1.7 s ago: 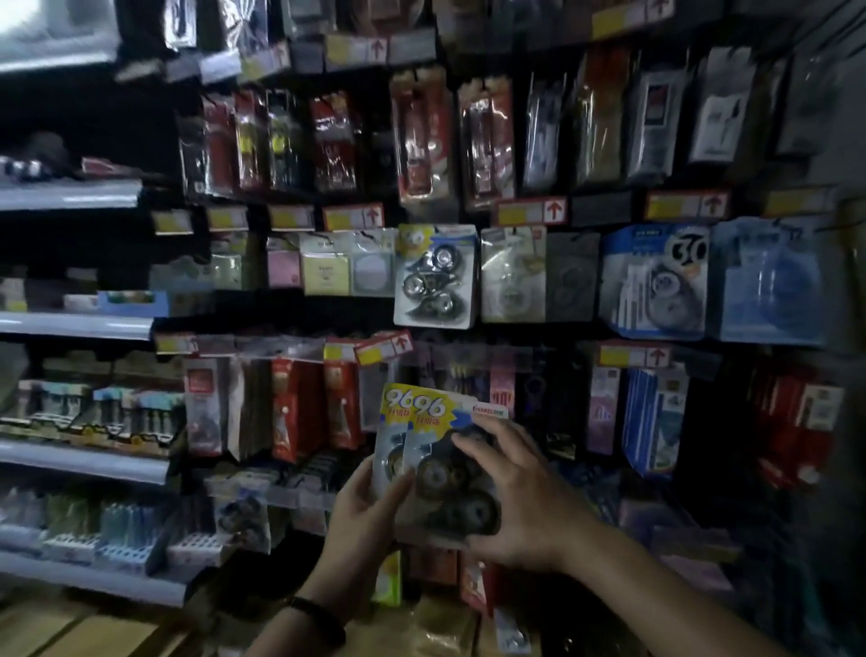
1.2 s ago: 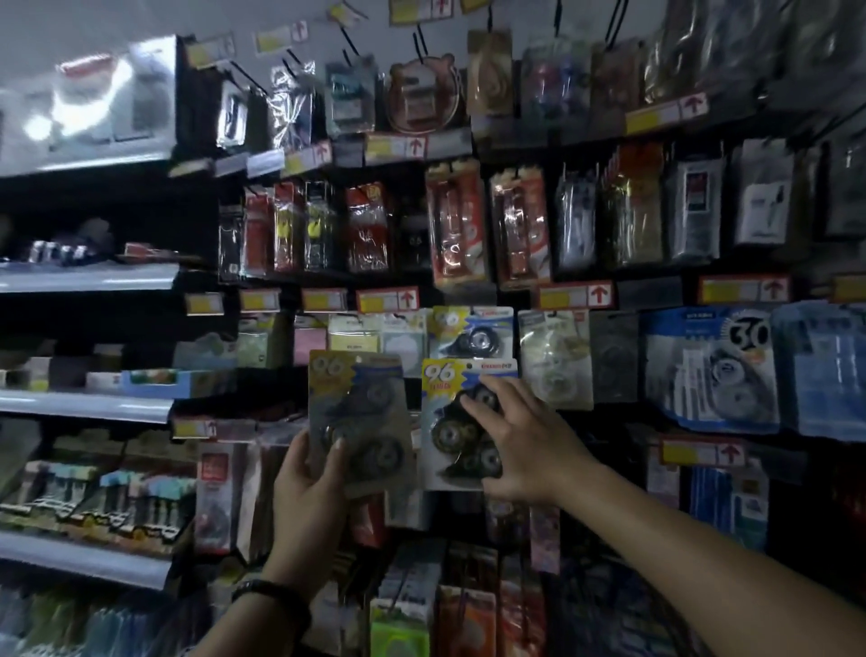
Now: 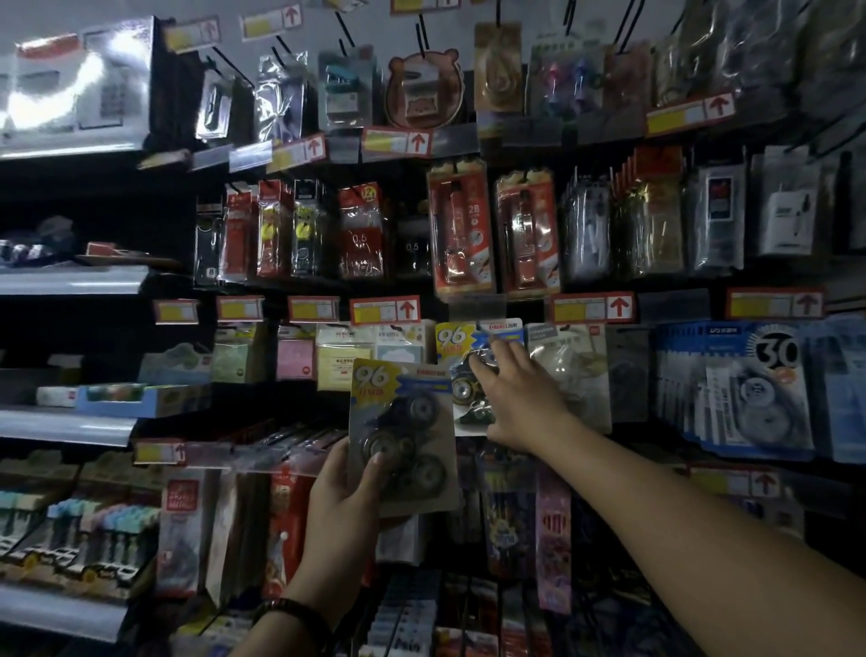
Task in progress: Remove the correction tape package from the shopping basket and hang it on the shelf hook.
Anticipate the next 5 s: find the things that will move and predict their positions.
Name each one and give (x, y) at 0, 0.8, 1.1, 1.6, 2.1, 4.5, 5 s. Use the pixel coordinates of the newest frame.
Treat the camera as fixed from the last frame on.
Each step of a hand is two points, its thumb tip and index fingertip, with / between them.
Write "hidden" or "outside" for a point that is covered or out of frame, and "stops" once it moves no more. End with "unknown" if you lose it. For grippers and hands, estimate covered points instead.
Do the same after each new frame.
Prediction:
correction tape pack with yellow 96 label: (479, 377) (484, 357) (484, 357) hidden hidden hidden hidden
correction tape pack with yellow 96 label: (403, 436) (446, 423) (456, 423) (475, 373) (472, 374) hidden hidden
left hand: (381, 452)/(383, 432) (425, 438)/(429, 424) (442, 431)/(444, 413) (435, 458)/(436, 433) (448, 504)/(451, 485) unknown
right hand: (488, 429)/(475, 349) (468, 485)/(473, 381) (467, 485)/(467, 376) (488, 425)/(473, 342) (484, 420)/(473, 358) unknown

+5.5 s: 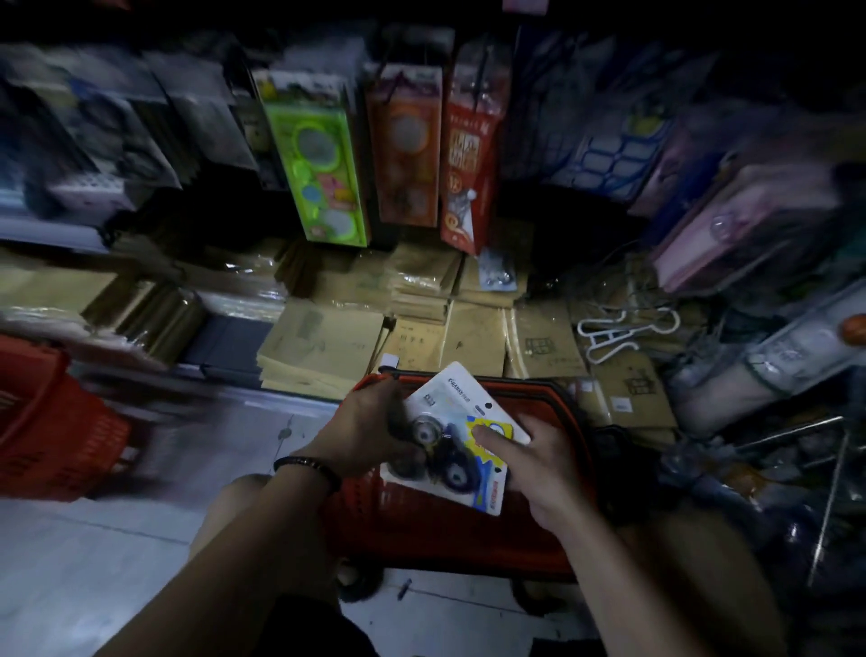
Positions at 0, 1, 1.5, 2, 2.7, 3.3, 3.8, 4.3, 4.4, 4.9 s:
correction tape pack with yellow 96 label: (467, 409) (582, 329) (484, 246) outside hidden hidden hidden hidden hidden hidden
correction tape pack with yellow 96 label: (444, 458) (390, 318) (431, 288) outside hidden hidden hidden hidden hidden hidden
left hand: (417, 459)/(416, 393) (396, 368)/(378, 338) (479, 349)/(455, 254) (372, 92)/(338, 11) unknown
right hand: (475, 433)/(478, 428) (613, 289)/(643, 323) (501, 178)/(479, 211) (411, 167)/outside unknown

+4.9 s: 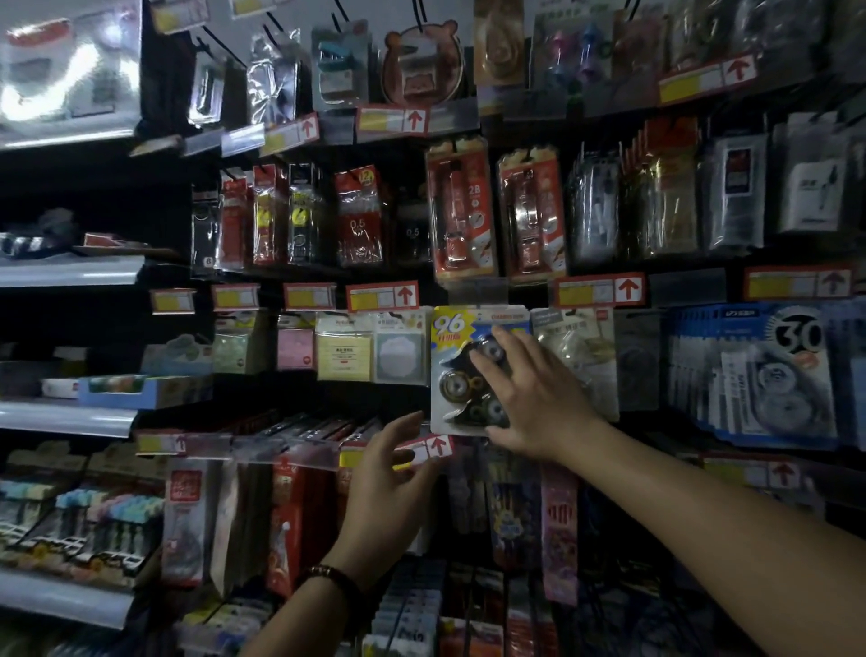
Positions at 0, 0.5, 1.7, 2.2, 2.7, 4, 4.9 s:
correction tape pack with yellow 96 label: (479, 370) (481, 362) hidden hidden hidden (463, 328) (463, 328)
correction tape pack with yellow 96 label: hidden hidden hidden hidden outside outside (480, 377)
left hand: (439, 453)/(422, 410) (447, 477)/(446, 442) outside unknown
right hand: (492, 441)/(486, 355) (496, 427)/(485, 343) outside unknown

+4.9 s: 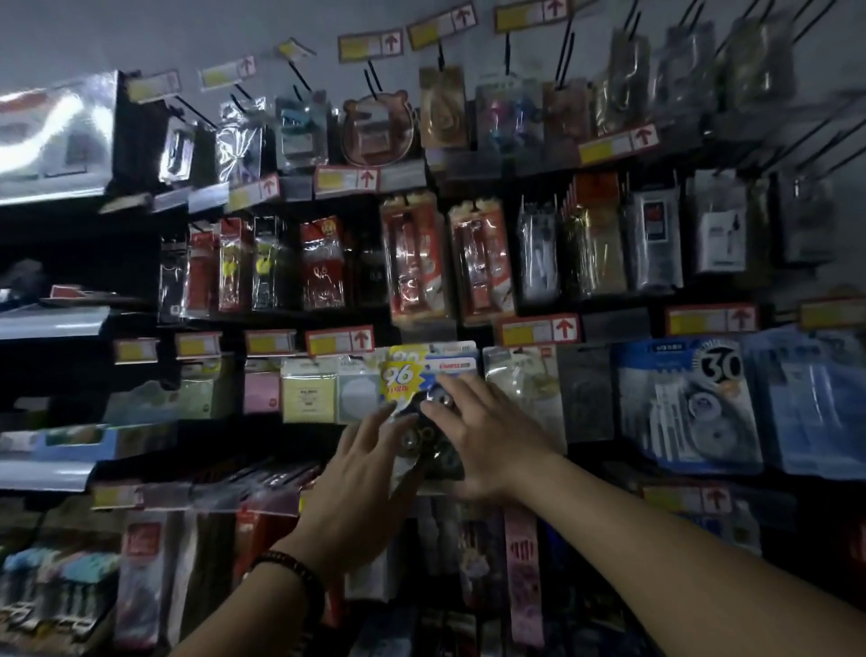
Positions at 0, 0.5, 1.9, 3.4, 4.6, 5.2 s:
correction tape pack with yellow 96 label: (430, 416) (429, 397) stops
left hand: (421, 470)/(415, 410) (436, 439)/(429, 387) (481, 479)/(476, 415) (668, 526)/(647, 452) (786, 489)/(734, 424) (776, 491)/(724, 426)
right hand: (435, 492)/(432, 402) (427, 459)/(424, 378) (527, 467)/(512, 403) (681, 463)/(684, 399) (806, 453)/(814, 398) (787, 451)/(792, 402)

